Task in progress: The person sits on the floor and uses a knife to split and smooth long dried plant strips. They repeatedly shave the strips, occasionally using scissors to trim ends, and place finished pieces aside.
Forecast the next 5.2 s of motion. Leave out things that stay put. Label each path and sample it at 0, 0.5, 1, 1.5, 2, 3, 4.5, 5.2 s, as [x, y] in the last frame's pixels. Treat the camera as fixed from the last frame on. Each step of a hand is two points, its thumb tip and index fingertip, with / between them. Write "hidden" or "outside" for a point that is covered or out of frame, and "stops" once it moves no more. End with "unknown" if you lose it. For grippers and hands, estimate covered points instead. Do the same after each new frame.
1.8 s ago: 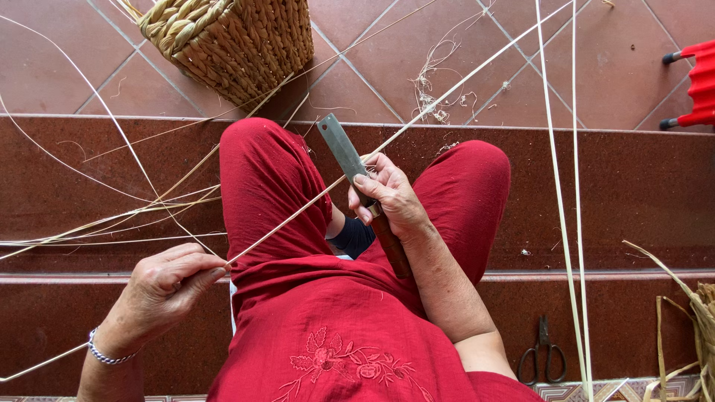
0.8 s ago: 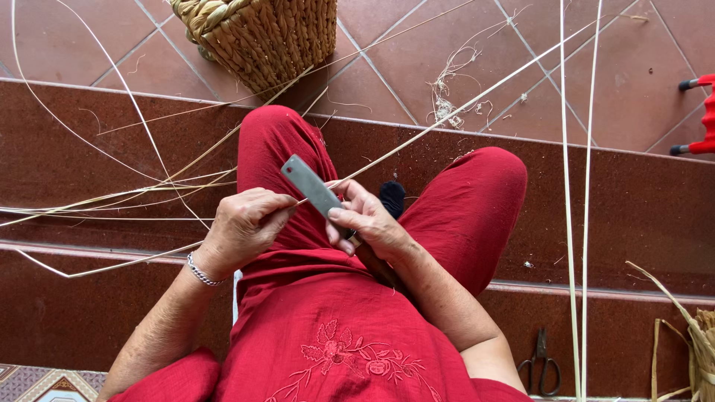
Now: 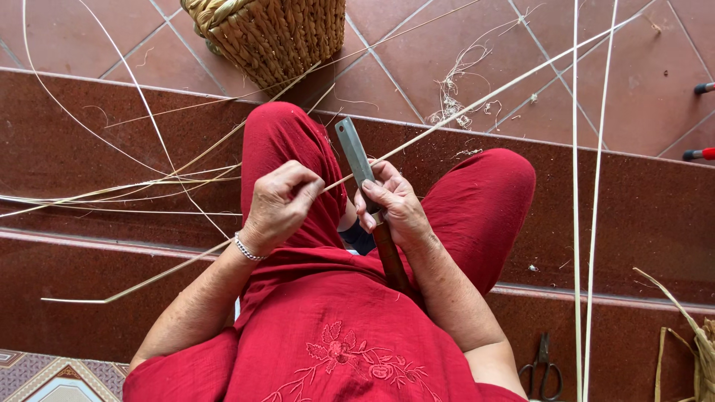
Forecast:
flat knife with wooden handle: [372, 199] [353, 208] [372, 208] [378, 207] [394, 195] [385, 194] [406, 186] [365, 214]
long pale plant strip: [337, 183] [327, 186] [329, 200] [326, 206] [333, 200] [344, 189] [341, 193] [336, 186]
left hand: [319, 183]/[317, 185] [316, 188]/[315, 182] [297, 221]/[298, 213] [270, 243]/[271, 232] [229, 260]/[235, 245] [317, 208]/[316, 203] [257, 237]/[264, 227] [332, 193]/[333, 183]
right hand: [369, 182]/[363, 167] [347, 192]/[340, 178] [367, 192]/[360, 180] [374, 189]/[372, 177] [391, 177]/[392, 168] [382, 179]/[383, 168] [405, 171]/[405, 163] [363, 199]/[357, 170]

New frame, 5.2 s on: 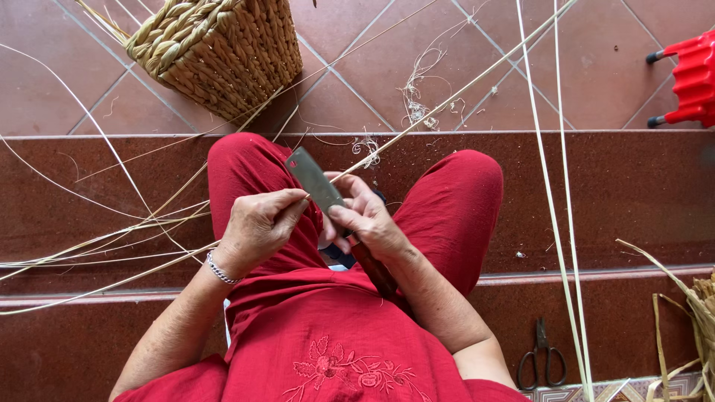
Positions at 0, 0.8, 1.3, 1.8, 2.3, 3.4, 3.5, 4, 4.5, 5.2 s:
flat knife with wooden handle: [341, 221] [366, 203] [392, 188] [396, 186] [382, 199] [471, 214] [468, 211] [424, 208] [455, 205] [485, 211]
long pale plant strip: [308, 198] [318, 201] [324, 195] [317, 185] [346, 184] [358, 190] [360, 187] [392, 186] [374, 192] [325, 182]
left hand: [305, 205]/[305, 195] [285, 229]/[288, 216] [238, 248]/[244, 232] [202, 233]/[209, 210] [328, 196]/[329, 189] [240, 194]/[245, 187] [255, 192]/[256, 178] [383, 187]/[380, 183] [325, 200]/[321, 197] [257, 201]/[255, 204]
right hand: [336, 206]/[328, 179] [363, 187]/[360, 177] [391, 173]/[391, 162] [395, 170]/[399, 159] [383, 181]/[382, 168] [476, 197]/[483, 188] [470, 195]/[476, 187] [425, 193]/[425, 181] [455, 190]/[459, 180] [497, 194]/[487, 176]

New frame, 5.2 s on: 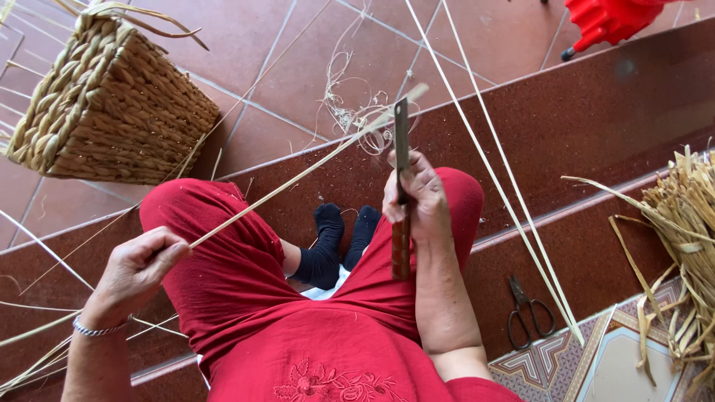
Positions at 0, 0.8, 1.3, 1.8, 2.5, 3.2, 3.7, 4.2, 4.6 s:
flat knife with wooden handle: [402, 188] [340, 222] [333, 220] [352, 199] [409, 175] [327, 227] [339, 221] [350, 213] [335, 220]
long pale plant strip: [251, 208] [188, 265] [219, 248] [308, 209] [269, 220] [200, 275] [308, 218] [203, 251] [210, 251]
left hand: [185, 251]/[184, 255] [299, 211]/[306, 194] [305, 215]/[312, 199] [291, 224]/[298, 213] [246, 239]/[258, 230] [303, 214]/[311, 202] [294, 219]/[301, 232] [285, 212]/[283, 209] [292, 219]/[292, 211]
right hand: [406, 168]/[394, 154] [330, 211]/[319, 187] [325, 206]/[324, 195] [345, 188]/[343, 177] [419, 157]/[403, 144] [322, 221]/[310, 189] [333, 216]/[322, 186] [344, 202]/[344, 169] [329, 204]/[332, 169]

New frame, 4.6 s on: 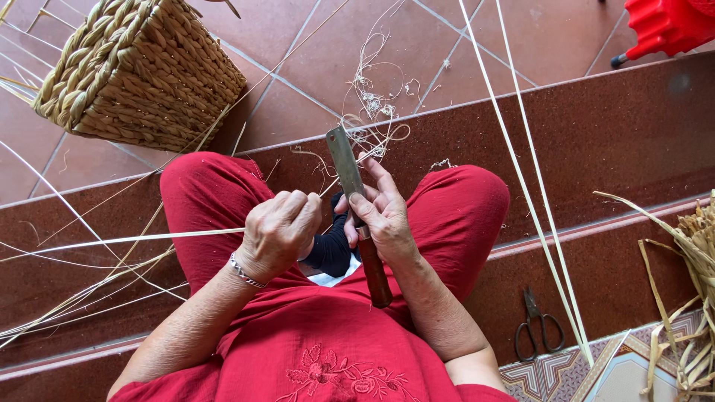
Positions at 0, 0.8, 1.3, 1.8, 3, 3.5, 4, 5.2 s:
flat knife with wooden handle: [359, 212] [419, 199] [341, 231] [368, 202] [414, 191] [362, 206] [381, 209] [354, 213]
long pale plant strip: [229, 231] [203, 245] [303, 200] [311, 190] [308, 178] [314, 200] [306, 198] [290, 204]
left hand: [315, 207]/[317, 199] [292, 191]/[293, 191] [288, 201]/[295, 216] [291, 197]/[303, 207] [293, 196]/[308, 196] [296, 211]/[310, 219] [287, 211]/[302, 217] [276, 222]/[287, 213]
right hand: [355, 196]/[361, 157] [432, 164]/[419, 130] [343, 229]/[320, 171] [369, 194]/[374, 152] [419, 173]/[429, 126] [367, 194]/[364, 143] [392, 189]/[387, 136] [354, 202]/[354, 145]

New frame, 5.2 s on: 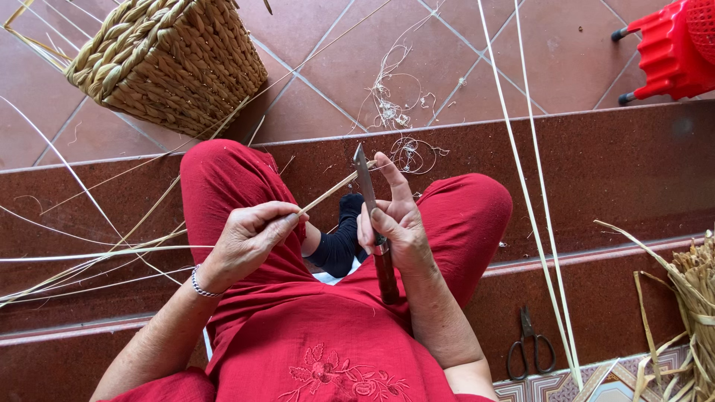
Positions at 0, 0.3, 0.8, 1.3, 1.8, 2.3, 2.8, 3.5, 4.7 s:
flat knife with wooden handle: [374, 220] [370, 212] [372, 218] [378, 207] [410, 217] [375, 213] [413, 218] [377, 231] [363, 227]
long pale plant strip: [313, 204] [312, 208] [313, 207] [313, 213] [306, 206] [310, 209] [299, 200] [301, 200] [209, 240]
left hand: [295, 220]/[305, 213] [294, 223]/[306, 221] [295, 223]/[305, 218] [293, 226]/[305, 224] [287, 220]/[294, 211] [291, 226]/[302, 220] [284, 215]/[289, 202] [287, 209]/[289, 201] [318, 197]/[327, 194]
right hand: [377, 209]/[381, 156] [367, 206]/[379, 165] [372, 220]/[402, 160] [366, 210]/[375, 176] [421, 203]/[411, 148] [370, 210]/[379, 169] [438, 192]/[404, 151] [390, 215]/[369, 168] [384, 206]/[345, 178]

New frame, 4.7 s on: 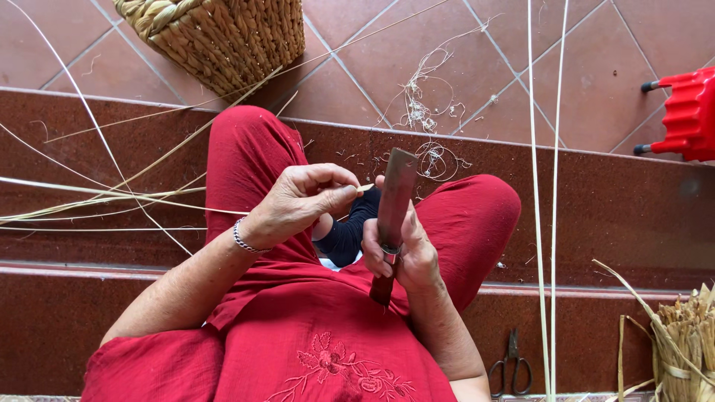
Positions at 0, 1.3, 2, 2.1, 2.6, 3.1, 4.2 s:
long pale plant strip: [235, 212] [221, 231] [222, 229] [221, 229] [225, 227] [245, 214] [249, 211]
left hand: [350, 191]/[358, 190] [356, 207]/[354, 212] [359, 211]/[352, 211] [360, 210]/[354, 208] [353, 206]/[354, 208] [349, 208]/[341, 211] [350, 208]/[343, 212]
right hand: [418, 212]/[379, 178] [407, 225]/[364, 199] [405, 221]/[363, 201] [405, 219]/[364, 201] [405, 213]/[364, 193] [406, 208]/[356, 200] [404, 209]/[356, 202]

